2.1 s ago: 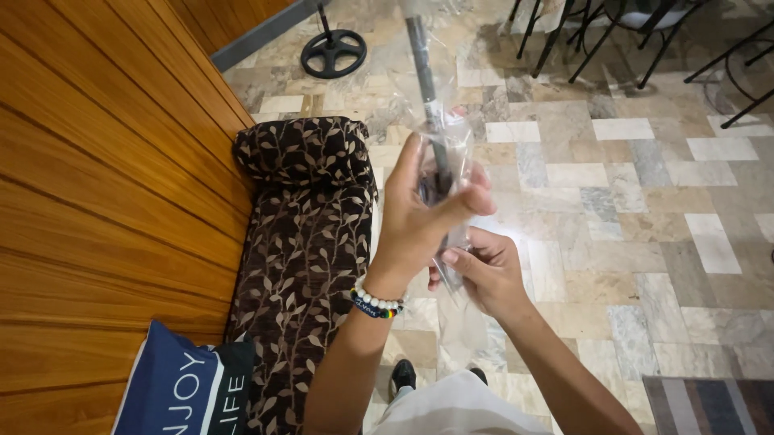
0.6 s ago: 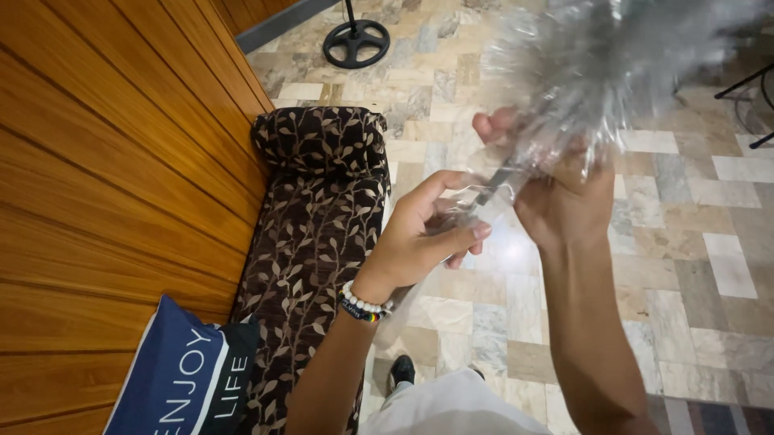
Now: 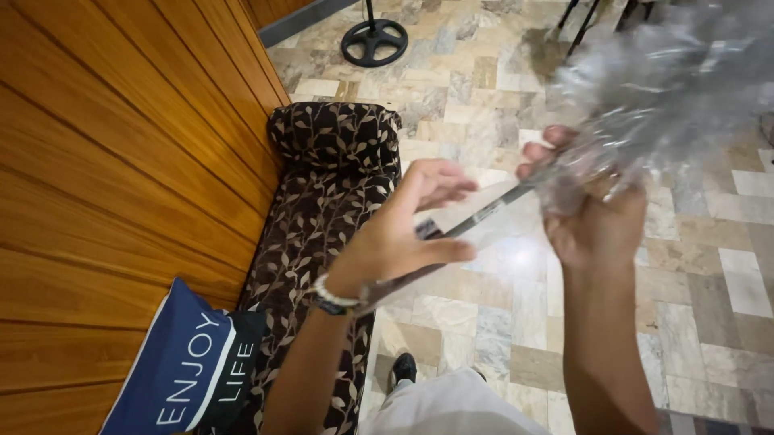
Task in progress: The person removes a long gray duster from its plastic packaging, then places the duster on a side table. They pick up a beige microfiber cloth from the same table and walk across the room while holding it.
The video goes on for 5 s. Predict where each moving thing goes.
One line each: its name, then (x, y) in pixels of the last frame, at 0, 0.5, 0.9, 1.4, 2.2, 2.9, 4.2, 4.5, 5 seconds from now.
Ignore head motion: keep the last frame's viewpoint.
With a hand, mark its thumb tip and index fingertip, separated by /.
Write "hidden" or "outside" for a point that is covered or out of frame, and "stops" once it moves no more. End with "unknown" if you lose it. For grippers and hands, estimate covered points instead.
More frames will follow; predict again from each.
long gray fluffy duster: (599, 143) (612, 133) (595, 130) (583, 142) (564, 152) (616, 176) (654, 207) (656, 209) (648, 211)
clear plastic packaging sleeve: (466, 227) (481, 215) (482, 212) (476, 220) (459, 240) (491, 249) (527, 276) (528, 277) (530, 286)
left hand: (471, 261)/(468, 175) (445, 294)/(433, 240) (442, 252)/(440, 240) (447, 249)/(443, 251) (458, 254)/(459, 230) (423, 271)/(443, 272) (446, 284)/(468, 301) (442, 290)/(450, 310) (456, 306)/(455, 319)
right hand: (603, 142)/(570, 128) (590, 161)/(587, 122) (570, 155)/(568, 141) (543, 180)/(545, 154) (538, 170)/(539, 159) (584, 193)/(586, 178) (624, 219)/(633, 207) (624, 226)/(636, 211) (621, 228)/(631, 211)

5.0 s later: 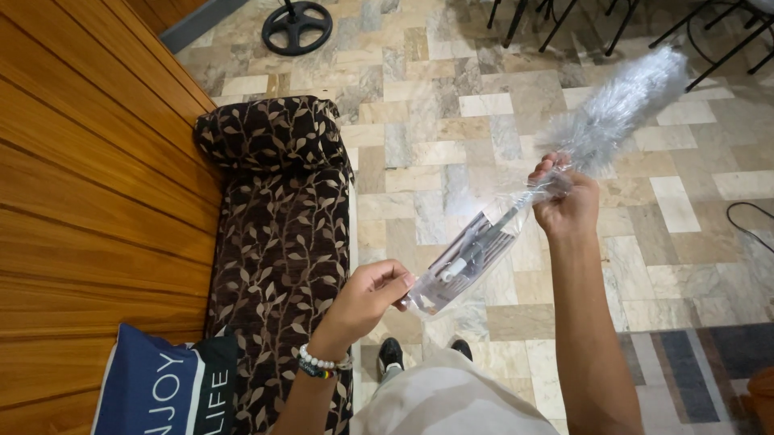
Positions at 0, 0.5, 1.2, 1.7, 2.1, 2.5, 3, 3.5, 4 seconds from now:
long gray fluffy duster: (576, 151) (574, 150) (550, 164) (539, 172) (529, 194) (527, 202) (528, 208) (519, 215) (515, 219)
clear plastic packaging sleeve: (481, 244) (482, 244) (481, 252) (480, 256) (472, 249) (466, 230) (465, 232) (469, 236) (480, 245)
left hand: (411, 279)/(412, 291) (413, 284)/(412, 293) (423, 280)/(419, 306) (428, 284)/(424, 306) (420, 265)/(430, 275) (433, 269)/(426, 269) (441, 254)/(415, 217) (444, 256)/(431, 220) (435, 262)/(445, 226)
right hand: (559, 171)/(565, 154) (559, 176)/(564, 156) (538, 180)/(542, 167) (529, 184)/(530, 175) (525, 197)/(526, 187) (528, 203)/(524, 192) (523, 210)/(524, 198) (516, 216)/(518, 206) (519, 220)/(518, 208)

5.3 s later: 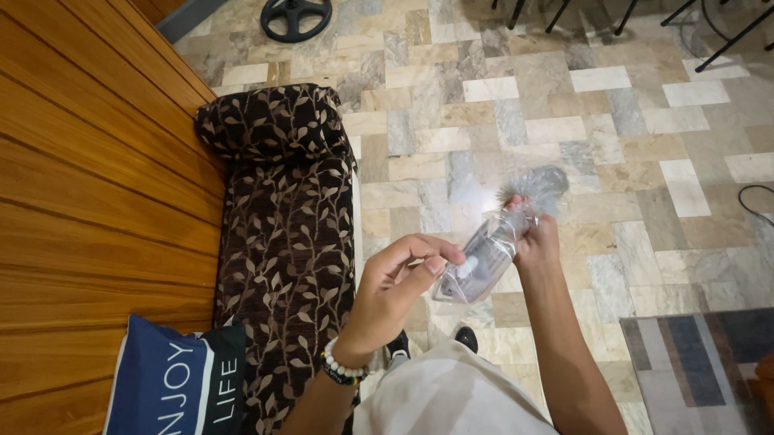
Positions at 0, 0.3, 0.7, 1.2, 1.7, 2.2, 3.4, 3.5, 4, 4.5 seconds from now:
long gray fluffy duster: (522, 203) (519, 209) (513, 213) (497, 224) (474, 239) (478, 242) (635, 120) (629, 115) (661, 147) (580, 143)
clear plastic packaging sleeve: (486, 251) (478, 248) (485, 241) (463, 237) (453, 246) (457, 247) (484, 225) (485, 224) (509, 269) (499, 257)
left hand: (439, 259)/(440, 274) (435, 250)/(439, 256) (450, 284)/(449, 244) (467, 266)/(431, 218) (453, 256)/(434, 227) (466, 258)/(448, 226) (403, 282)/(410, 261) (414, 281)/(421, 276) (465, 303)/(468, 312) (459, 307)/(469, 312)
right hand: (526, 206)/(528, 197) (521, 209)/(522, 201) (516, 207)/(511, 198) (500, 221)/(487, 206) (474, 243)/(460, 230) (476, 243)/(461, 229) (597, 141)/(594, 143) (591, 140)/(586, 135) (546, 214)/(523, 210) (547, 199)/(524, 162)

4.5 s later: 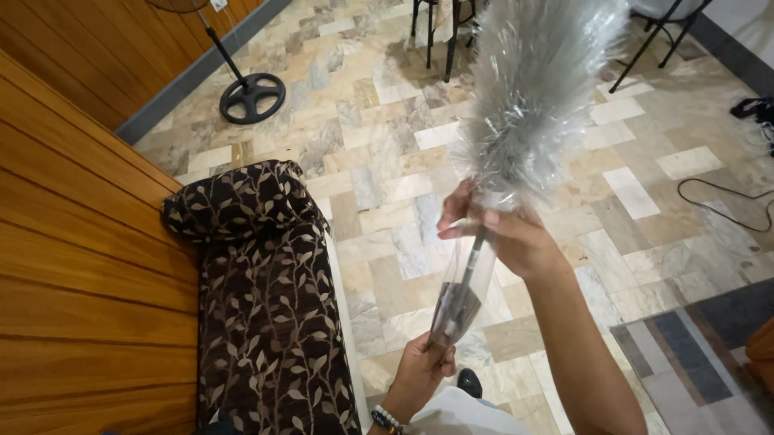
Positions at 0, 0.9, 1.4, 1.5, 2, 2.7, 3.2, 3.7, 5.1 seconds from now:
long gray fluffy duster: (505, 169) (504, 170) (490, 166) (489, 167) (479, 161) (482, 166) (499, 172) (464, 181) (511, 188)
clear plastic packaging sleeve: (466, 280) (456, 286) (446, 302) (447, 303) (440, 300) (442, 295) (450, 294) (433, 298) (445, 298)
left hand: (444, 338)/(455, 341) (434, 341)/(444, 341) (434, 339)/(440, 345) (436, 340)/(442, 345) (432, 339)/(440, 344) (431, 343)/(433, 354) (432, 344)/(435, 356) (425, 338)/(429, 347) (428, 338)/(439, 340)
right hand: (484, 220)/(459, 193) (491, 208)/(446, 197) (428, 263)/(430, 279) (426, 268)/(430, 275) (439, 244)/(423, 262) (474, 241)/(466, 228) (503, 222)/(507, 214) (453, 273)/(460, 240) (478, 282)/(469, 258)

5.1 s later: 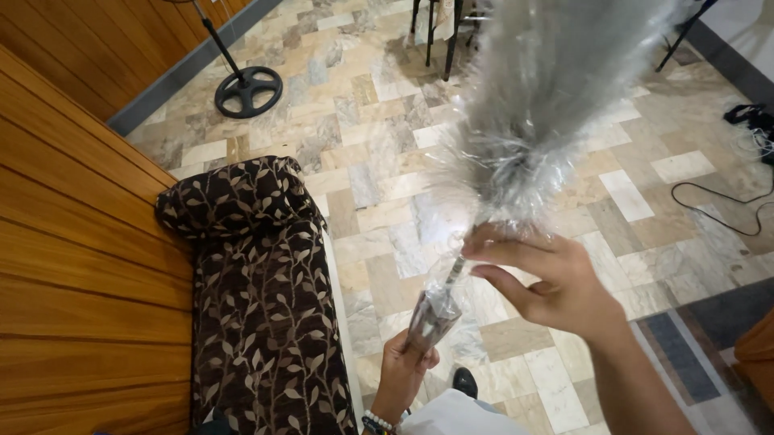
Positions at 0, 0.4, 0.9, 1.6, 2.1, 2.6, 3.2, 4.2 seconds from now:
long gray fluffy duster: (508, 187) (535, 182) (556, 167) (573, 156) (577, 150) (587, 143) (605, 143) (629, 168)
clear plastic packaging sleeve: (443, 296) (456, 294) (483, 270) (495, 262) (500, 259) (508, 250) (523, 247) (568, 238)
left hand: (424, 336)/(434, 338) (422, 337)/(435, 329) (416, 342)/(427, 331) (421, 350)/(431, 335) (424, 349)/(434, 333) (427, 345)/(438, 334) (432, 347)/(442, 353) (431, 356)/(445, 356)
right hand: (477, 279)/(469, 256) (513, 246)/(487, 230) (543, 199)/(538, 168) (587, 187)/(571, 164) (593, 167)/(590, 154) (612, 137)/(614, 137) (651, 111)/(659, 122) (769, 88)/(744, 98)

